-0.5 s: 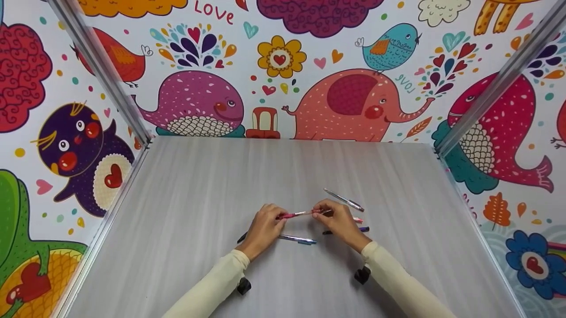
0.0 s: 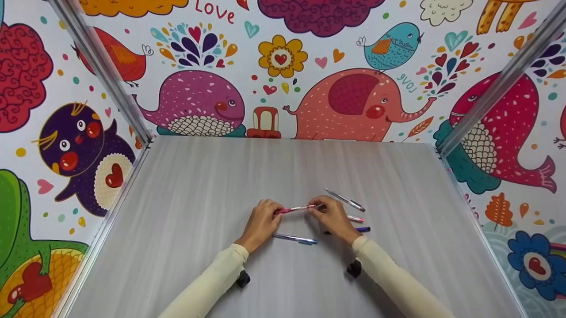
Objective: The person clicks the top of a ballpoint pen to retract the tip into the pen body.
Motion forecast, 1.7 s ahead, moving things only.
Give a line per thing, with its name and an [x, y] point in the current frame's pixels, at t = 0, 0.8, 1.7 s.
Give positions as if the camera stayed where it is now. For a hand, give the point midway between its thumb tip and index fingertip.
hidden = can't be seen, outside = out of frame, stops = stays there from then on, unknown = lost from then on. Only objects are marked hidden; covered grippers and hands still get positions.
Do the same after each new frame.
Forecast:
left hand: [283, 216] [277, 210] [277, 206]

